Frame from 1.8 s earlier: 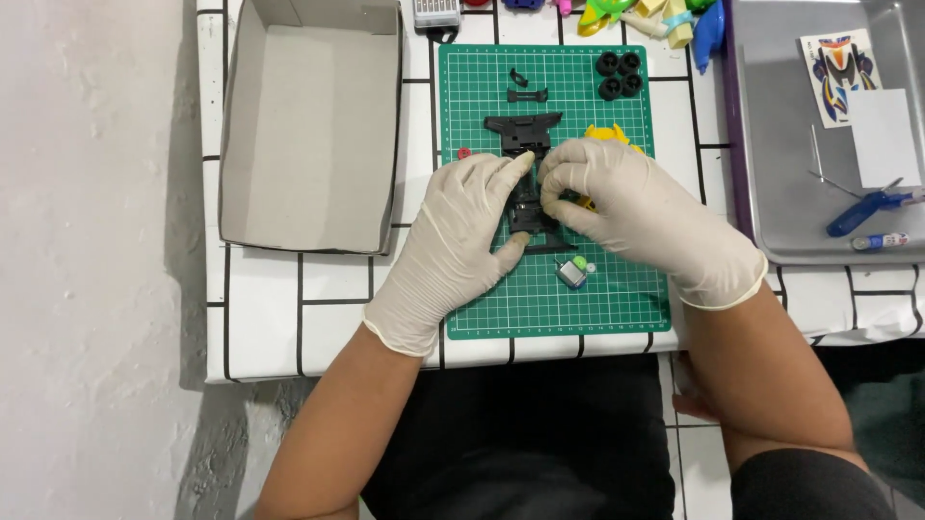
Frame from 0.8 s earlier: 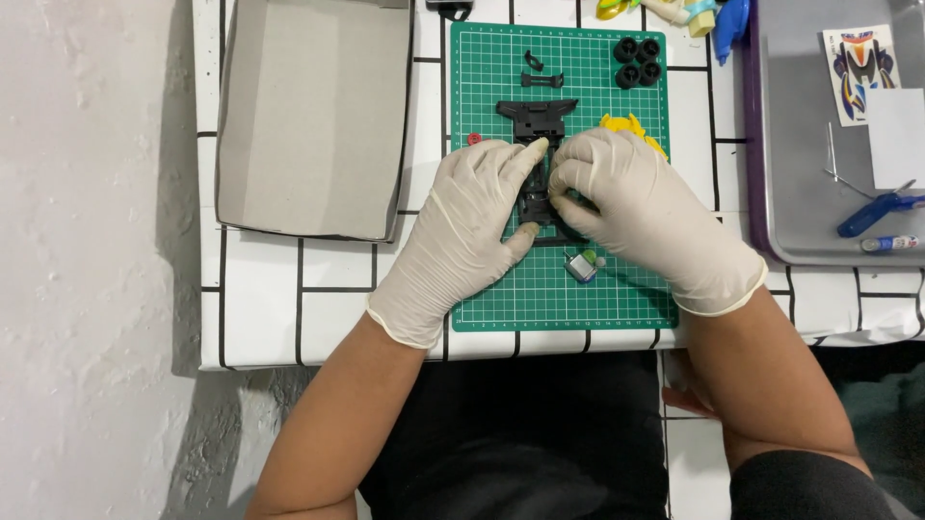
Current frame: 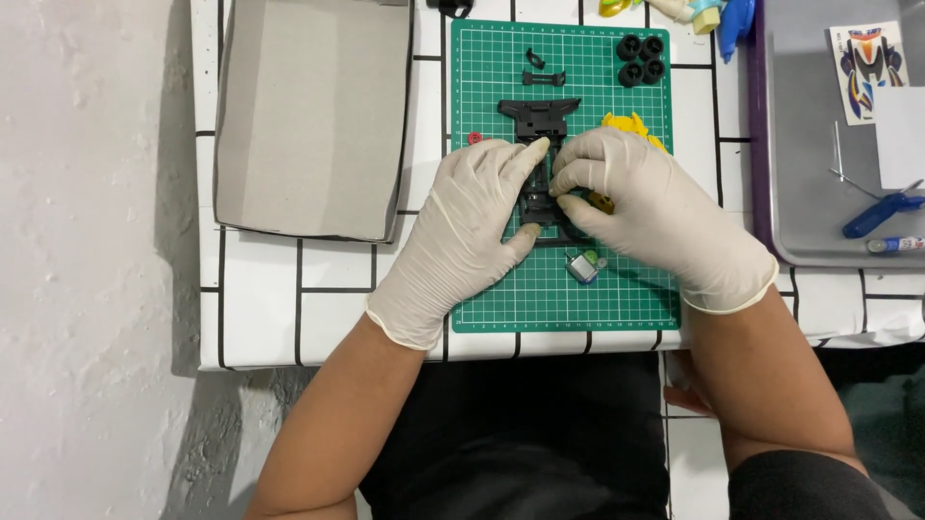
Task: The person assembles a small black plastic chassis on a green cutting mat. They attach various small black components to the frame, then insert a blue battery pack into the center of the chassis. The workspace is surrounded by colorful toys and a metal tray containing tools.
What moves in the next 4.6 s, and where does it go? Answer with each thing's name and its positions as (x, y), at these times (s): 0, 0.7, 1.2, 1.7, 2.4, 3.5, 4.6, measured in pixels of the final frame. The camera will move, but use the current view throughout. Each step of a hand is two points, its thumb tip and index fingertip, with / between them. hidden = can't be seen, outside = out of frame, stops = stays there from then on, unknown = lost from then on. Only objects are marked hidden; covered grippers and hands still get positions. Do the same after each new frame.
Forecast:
left hand: (534, 228)/(545, 138) (533, 227)/(547, 136) (536, 228)/(549, 137) (538, 224)/(551, 139) (555, 233)/(550, 130) (563, 261)/(534, 153) (538, 241)/(528, 145)
right hand: (565, 202)/(558, 198) (558, 207)/(550, 200) (601, 156)/(588, 154) (588, 188)/(571, 183) (687, 88)/(671, 71) (613, 117)/(610, 90) (561, 142)/(551, 114)

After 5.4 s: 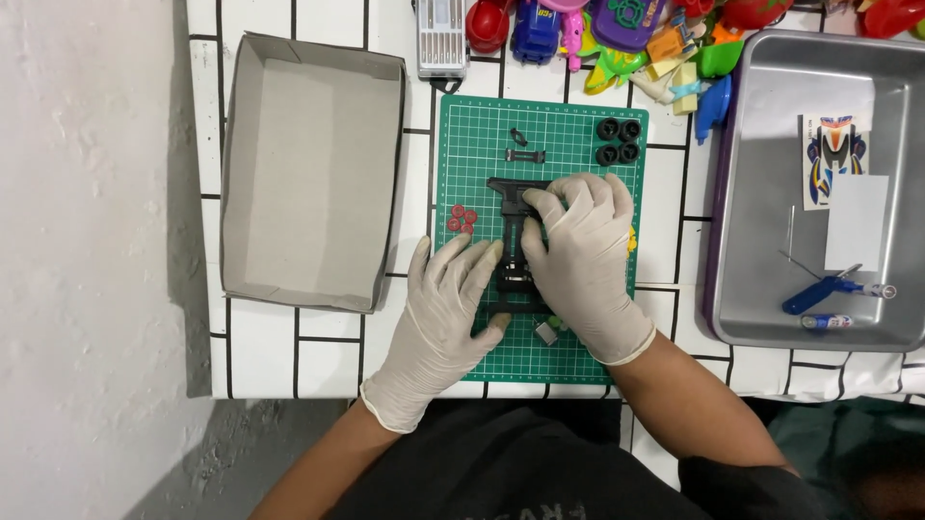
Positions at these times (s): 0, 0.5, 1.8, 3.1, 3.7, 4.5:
small silver motor with blue end cap: (545, 332) (545, 332) (545, 332) (555, 342) (569, 384) (597, 345)
left hand: (508, 312)/(501, 241) (506, 314)/(502, 242) (496, 310)/(498, 277) (519, 347)/(527, 325) (569, 405)/(578, 371) (595, 363)/(608, 346)
right hand: (535, 222)/(531, 196) (539, 221)/(534, 195) (650, 205)/(656, 220) (546, 349)/(566, 345) (560, 405)/(568, 369) (599, 353)/(600, 336)

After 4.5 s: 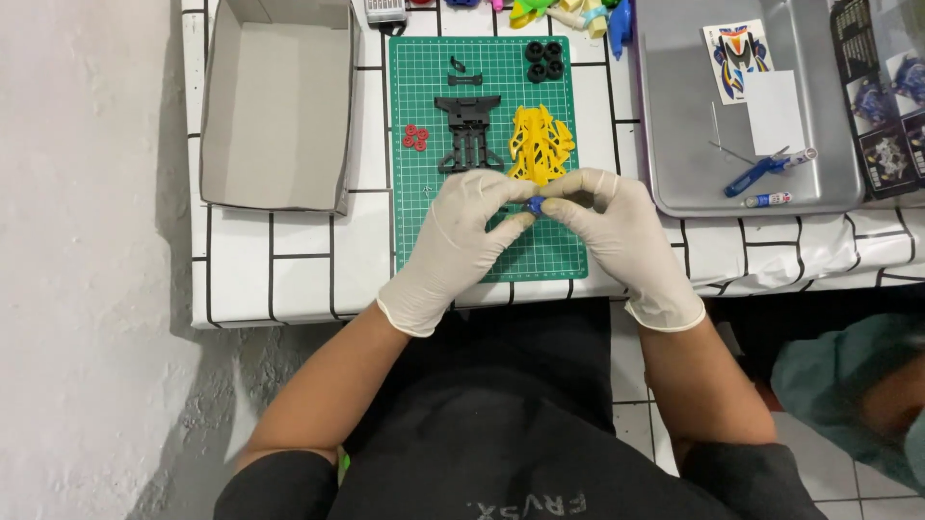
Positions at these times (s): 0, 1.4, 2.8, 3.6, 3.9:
left hand: (532, 215)/(539, 192) (525, 222)/(516, 204) (532, 220)/(516, 205) (532, 214)/(517, 207) (531, 218)/(515, 212)
right hand: (534, 205)/(535, 195) (525, 210)/(526, 202) (521, 212)/(533, 237) stops

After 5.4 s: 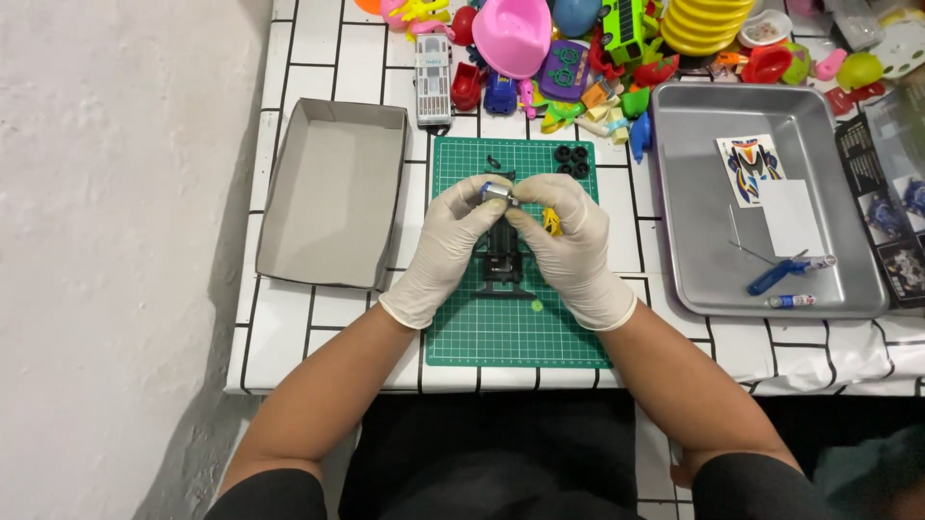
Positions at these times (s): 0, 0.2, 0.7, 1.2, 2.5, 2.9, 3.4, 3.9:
small silver motor with blue end cap: (497, 192) (496, 194) (491, 195) (496, 197) (509, 197) (516, 194) (516, 193) (526, 190)
left hand: (508, 198)/(509, 181) (505, 202)/(506, 185) (509, 201)/(506, 185) (514, 199)/(509, 187) (516, 205)/(494, 158) (521, 205)/(509, 176) (517, 202)/(510, 173) (503, 188)/(504, 157)
right hand: (505, 205)/(516, 191) (506, 205)/(516, 194) (502, 210)/(512, 198) (511, 207)/(514, 197) (523, 204)/(524, 193) (526, 201)/(527, 192) (527, 202)/(520, 193) (532, 198)/(526, 184)

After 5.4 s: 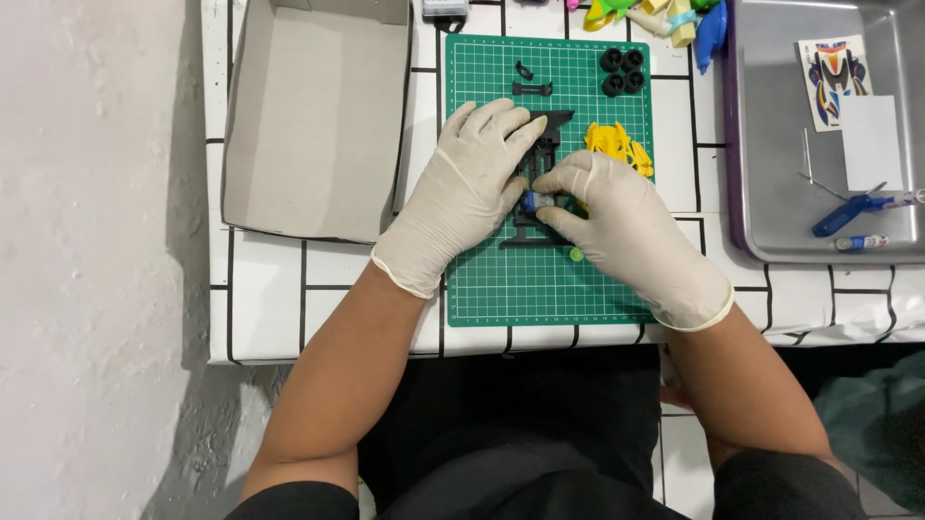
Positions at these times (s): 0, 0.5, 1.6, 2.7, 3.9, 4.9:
left hand: (527, 181)/(542, 122) (519, 179)/(541, 124) (520, 179)/(539, 129) (526, 180)/(543, 125) (520, 138)/(531, 109) (525, 135)/(530, 116)
right hand: (545, 211)/(538, 195) (535, 209)/(537, 193) (540, 204)/(550, 203) (549, 206)/(543, 202) (568, 141)/(564, 118) (551, 150)/(551, 129)

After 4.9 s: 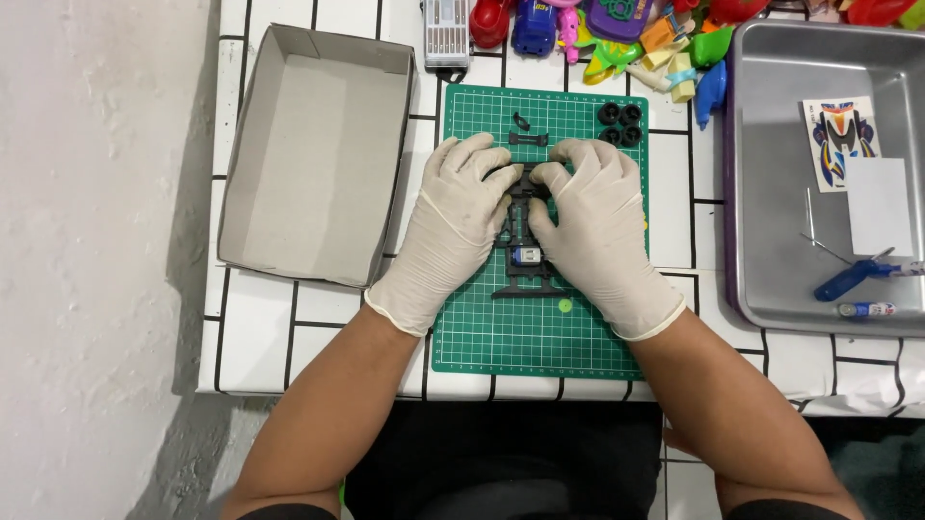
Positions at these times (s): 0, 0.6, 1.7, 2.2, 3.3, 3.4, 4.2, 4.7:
left hand: (514, 188)/(520, 169) (520, 189)/(525, 168) (499, 170)/(511, 152) (486, 157)/(505, 146) (489, 175)/(502, 161) (470, 185)/(458, 125) (537, 237)/(489, 95) (552, 208)/(544, 196)
right hand: (542, 201)/(541, 182) (541, 202)/(538, 180) (541, 201)/(540, 180) (559, 188)/(558, 172) (660, 125)/(657, 162) (672, 130)/(662, 150) (606, 157)/(640, 97) (895, 248)/outside

